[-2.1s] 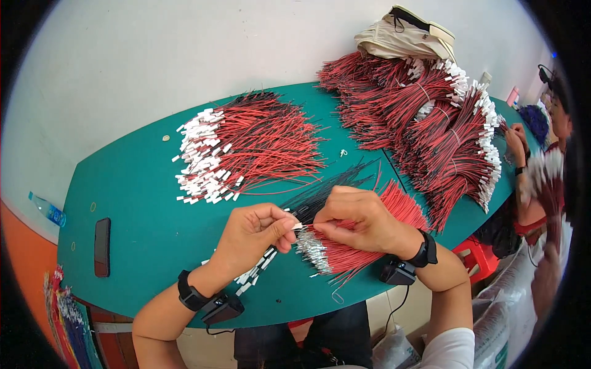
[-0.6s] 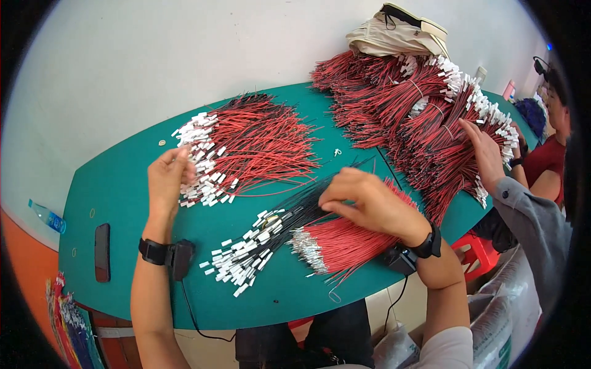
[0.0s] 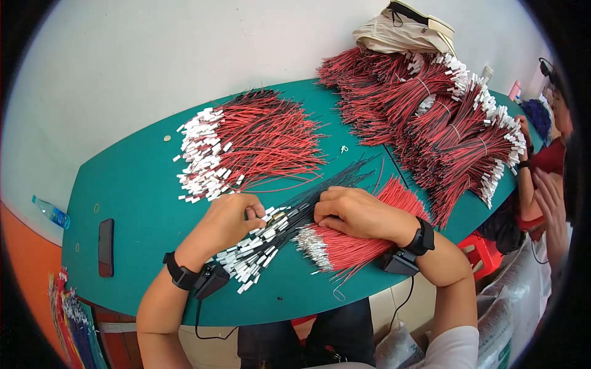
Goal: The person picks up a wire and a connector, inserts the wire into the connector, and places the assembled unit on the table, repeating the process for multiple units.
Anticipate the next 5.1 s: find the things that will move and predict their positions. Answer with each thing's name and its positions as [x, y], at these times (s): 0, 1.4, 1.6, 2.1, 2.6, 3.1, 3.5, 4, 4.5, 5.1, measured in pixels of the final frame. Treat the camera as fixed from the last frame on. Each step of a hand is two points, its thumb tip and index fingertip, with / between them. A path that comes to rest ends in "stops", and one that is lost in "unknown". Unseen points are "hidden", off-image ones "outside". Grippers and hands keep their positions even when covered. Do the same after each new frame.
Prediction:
black wire with white connector: [268, 217] [307, 188] [316, 187] [284, 210] [287, 212] [288, 215] [288, 217] [295, 220] [326, 162] [239, 159]
red wire with metal terminal: hidden [313, 216] [312, 212] [305, 213] [303, 209] [305, 213] [305, 214] [307, 217] [305, 219] [243, 164]
left hand: [260, 226]/[257, 218] [269, 204]/[267, 201] [270, 207]/[270, 203] [277, 217]/[278, 210] [278, 219]/[280, 212] [281, 220]/[283, 214] [282, 221]/[284, 215] [288, 225]/[291, 217] [291, 225]/[295, 217] [204, 165]/[203, 157]
right hand: [324, 226]/[322, 220] [318, 222]/[316, 216] [316, 217]/[313, 212] [311, 219]/[309, 214] [308, 212]/[307, 207] [311, 217]/[310, 212] [311, 218]/[310, 213] [312, 221]/[311, 217] [310, 223]/[308, 219] [328, 186]/[322, 176]

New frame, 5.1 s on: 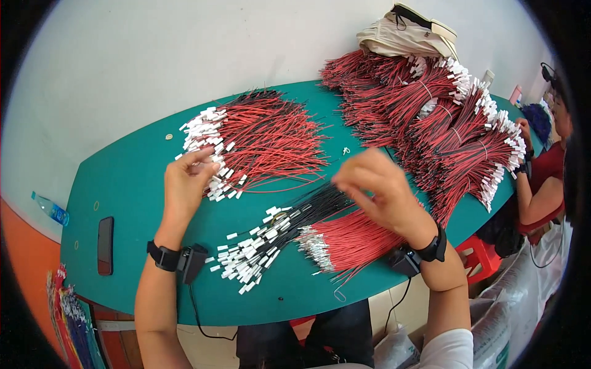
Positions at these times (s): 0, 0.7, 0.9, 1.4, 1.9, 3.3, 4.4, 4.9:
black wire with white connector: hidden [282, 213] [282, 208] [301, 211] [304, 216] [310, 225] hidden hidden
black wire with white connector: hidden hidden hidden hidden hidden hidden [263, 245] [292, 207]
red wire with metal terminal: hidden hidden hidden hidden hidden hidden [333, 236] [329, 213]
left hand: [219, 164]/[217, 156] [275, 219]/[272, 216] [277, 212]/[274, 212] [292, 214]/[296, 208] [296, 222]/[297, 214] [307, 232]/[309, 223] [258, 248]/[258, 240] [283, 213]/[282, 208]
right hand: [346, 188]/[341, 178] [327, 222]/[327, 219] [325, 219]/[325, 216] [328, 213]/[328, 208] [329, 217]/[328, 211] [326, 228]/[326, 224] [337, 238]/[339, 232] [334, 214]/[334, 212]

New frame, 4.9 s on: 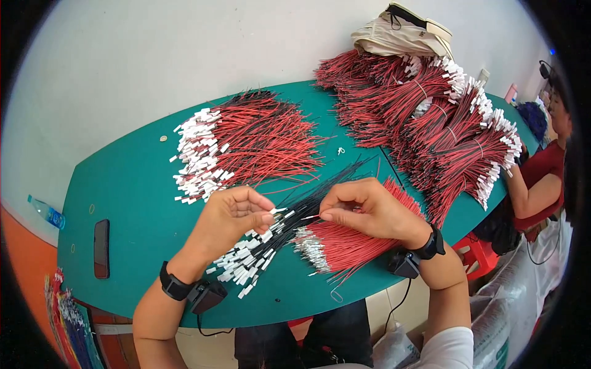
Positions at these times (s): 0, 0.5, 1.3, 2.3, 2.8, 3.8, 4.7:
black wire with white connector: [281, 209] [290, 224] [298, 226] [302, 220] hidden hidden hidden
red wire with metal terminal: [319, 216] [307, 221] [310, 225] [310, 220] hidden hidden hidden
black wire with white connector: hidden hidden hidden hidden hidden [265, 233] [351, 215]
left hand: [271, 216]/[270, 210] [283, 229]/[285, 223] [292, 231]/[295, 224] [293, 223]/[298, 215] [240, 214]/[235, 203] [263, 237]/[261, 232] [293, 227]/[297, 223]
right hand: [325, 217]/[324, 214] [313, 224]/[310, 219] [316, 229]/[317, 225] [318, 219]/[316, 217] [328, 233]/[328, 225] [327, 225]/[327, 222] [327, 225]/[323, 218]

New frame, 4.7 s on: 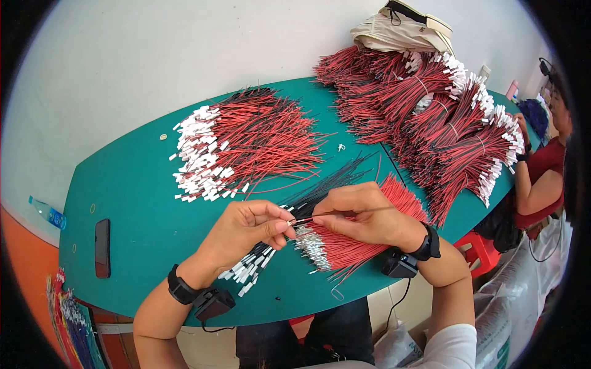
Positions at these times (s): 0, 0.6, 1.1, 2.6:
black wire with white connector: [346, 212] [352, 207] [373, 219] hidden
left hand: [286, 224]/[290, 220] [286, 224]/[292, 221] [289, 228]/[294, 225] [213, 207]/[209, 200]
right hand: [321, 222]/[317, 215] [318, 224]/[314, 216] [313, 232]/[315, 225] [322, 245]/[320, 235]

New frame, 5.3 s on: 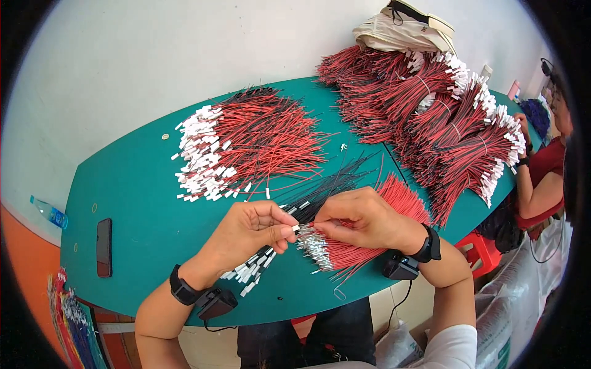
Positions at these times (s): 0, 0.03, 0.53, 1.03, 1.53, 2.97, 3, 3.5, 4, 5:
black wire with white connector: [296, 228] [298, 228] [301, 231] [304, 230] [252, 164] hidden hidden hidden hidden hidden
red wire with metal terminal: [314, 224] [314, 224] [311, 229] [312, 229] [260, 168] hidden hidden hidden hidden hidden
black wire with white connector: hidden hidden hidden hidden hidden [304, 218] [304, 218] [306, 220] [307, 223] [309, 229]
left hand: [291, 229]/[293, 226] [292, 229]/[294, 227] [294, 233]/[300, 229] [297, 229]/[302, 225] [224, 181]/[224, 176] [298, 224]/[301, 220] stops
right hand: [323, 229]/[324, 224] [323, 230]/[323, 225] [319, 233]/[319, 229] [321, 230]/[317, 227] [340, 216]/[337, 208] [331, 220]/[329, 214] [331, 220]/[329, 214] [331, 221]/[329, 214] [328, 223]/[330, 218] [327, 231]/[328, 228]

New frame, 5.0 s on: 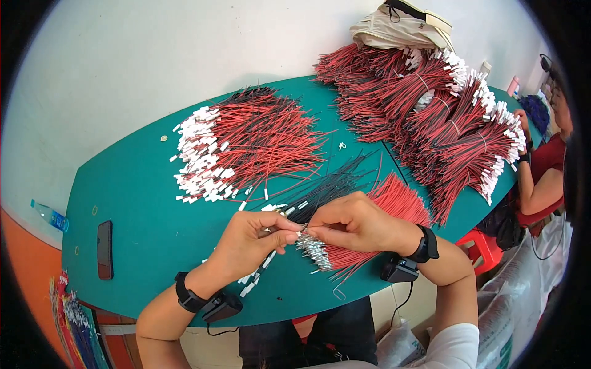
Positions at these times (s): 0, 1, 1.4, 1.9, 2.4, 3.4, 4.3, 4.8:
black wire with white connector: [299, 233] [296, 229] [298, 233] [238, 166] hidden hidden hidden hidden
red wire with metal terminal: [308, 231] [304, 228] [304, 233] [246, 170] hidden hidden hidden hidden
black wire with white connector: hidden hidden hidden hidden hidden [285, 221] [290, 227] [296, 231]
left hand: [296, 237]/[301, 230] [292, 232]/[296, 228] [292, 235]/[296, 233] [204, 177]/[203, 170] [232, 227]/[227, 219] [281, 227]/[285, 219] [285, 230]/[288, 225] [292, 235]/[296, 227]
right hand: [316, 237]/[318, 233] [312, 234]/[309, 231] [309, 238]/[306, 235] [342, 190]/[338, 180] [339, 243]/[342, 235] [320, 226]/[317, 222] [317, 228]/[315, 223] [316, 233]/[315, 228]

